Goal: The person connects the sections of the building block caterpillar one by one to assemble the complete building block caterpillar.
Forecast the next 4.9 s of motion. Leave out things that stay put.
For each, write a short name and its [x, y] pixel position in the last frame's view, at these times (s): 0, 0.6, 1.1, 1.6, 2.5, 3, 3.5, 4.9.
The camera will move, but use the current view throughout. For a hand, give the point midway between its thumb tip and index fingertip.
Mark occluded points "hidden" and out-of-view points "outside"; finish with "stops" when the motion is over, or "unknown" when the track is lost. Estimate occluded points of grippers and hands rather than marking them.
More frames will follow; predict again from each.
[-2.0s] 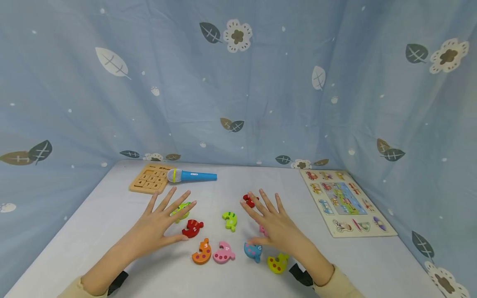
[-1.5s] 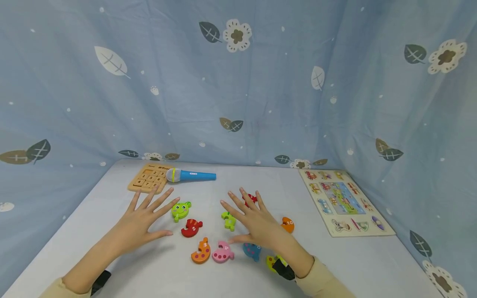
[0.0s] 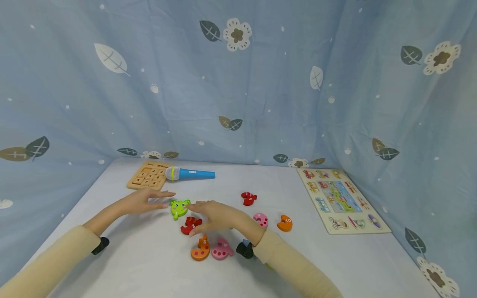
red caterpillar body block: [191, 226] [191, 226] [190, 226] [190, 226] [185, 219] stops
left hand: [167, 203] [170, 205] [170, 208] [168, 210] stops

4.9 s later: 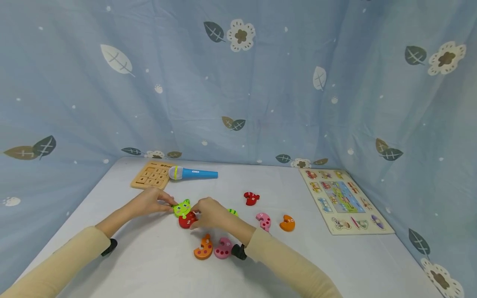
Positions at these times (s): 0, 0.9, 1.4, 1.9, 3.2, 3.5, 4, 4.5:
orange spotted caterpillar block: [203, 249] [203, 249] [204, 250] [203, 249] [203, 233] [200, 227] stops
right hand: [185, 223] [195, 236] [199, 249] [200, 252] [199, 234] [196, 228] stops

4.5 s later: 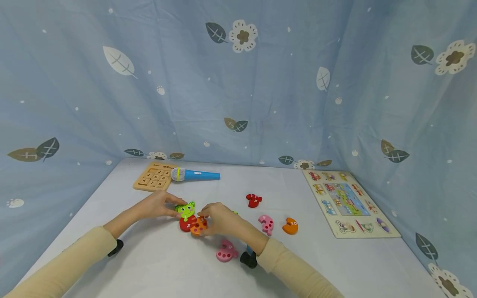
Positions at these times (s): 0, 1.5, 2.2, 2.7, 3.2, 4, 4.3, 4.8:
pink spotted caterpillar block: [227, 252] [227, 252] [227, 252] [227, 252] [226, 253] [224, 248] [224, 240] [221, 233]
right hand: [195, 228] [196, 228] [207, 238] [220, 253] [221, 257] [218, 251] [218, 243] [216, 233]

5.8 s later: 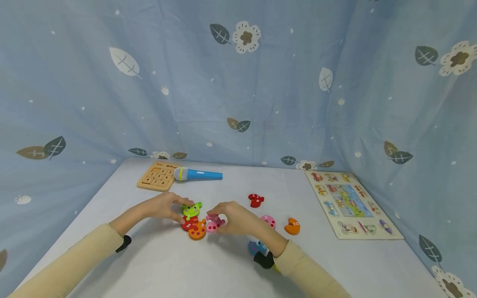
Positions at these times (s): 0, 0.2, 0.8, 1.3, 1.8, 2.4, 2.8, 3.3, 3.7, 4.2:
right hand: [207, 226] [207, 225] [206, 225] [204, 225] [203, 225] [201, 227] [202, 227] [204, 224] [210, 225] [221, 224]

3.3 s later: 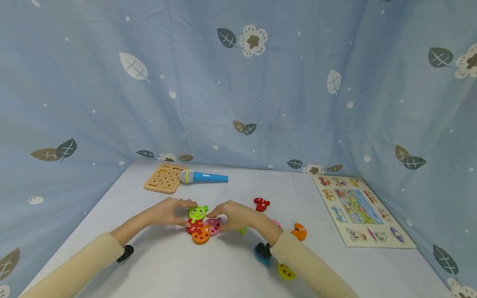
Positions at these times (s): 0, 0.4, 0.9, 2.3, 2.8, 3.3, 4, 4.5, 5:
green striped caterpillar block: [242, 230] [242, 230] [242, 230] [239, 221] [237, 221] [231, 217] [225, 217] stops
right hand: [208, 227] [215, 228] [226, 228] [234, 226] [231, 226] [225, 221] [219, 222] [217, 223] [216, 225]

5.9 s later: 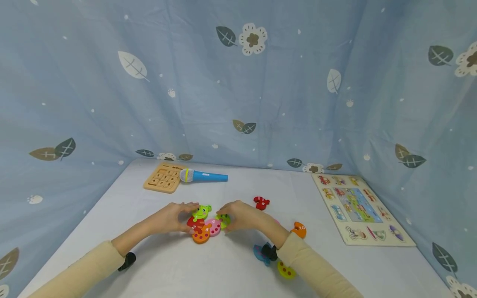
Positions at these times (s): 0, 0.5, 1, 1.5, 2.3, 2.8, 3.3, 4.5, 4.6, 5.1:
blue caterpillar block: [261, 255] [261, 255] [261, 255] [261, 255] [263, 253] [263, 251] [260, 251] [252, 243] [251, 242] [242, 238]
right hand: [217, 226] [226, 226] [241, 232] [254, 242] [266, 255] [264, 258] [260, 256] [249, 245] [248, 244] [239, 239]

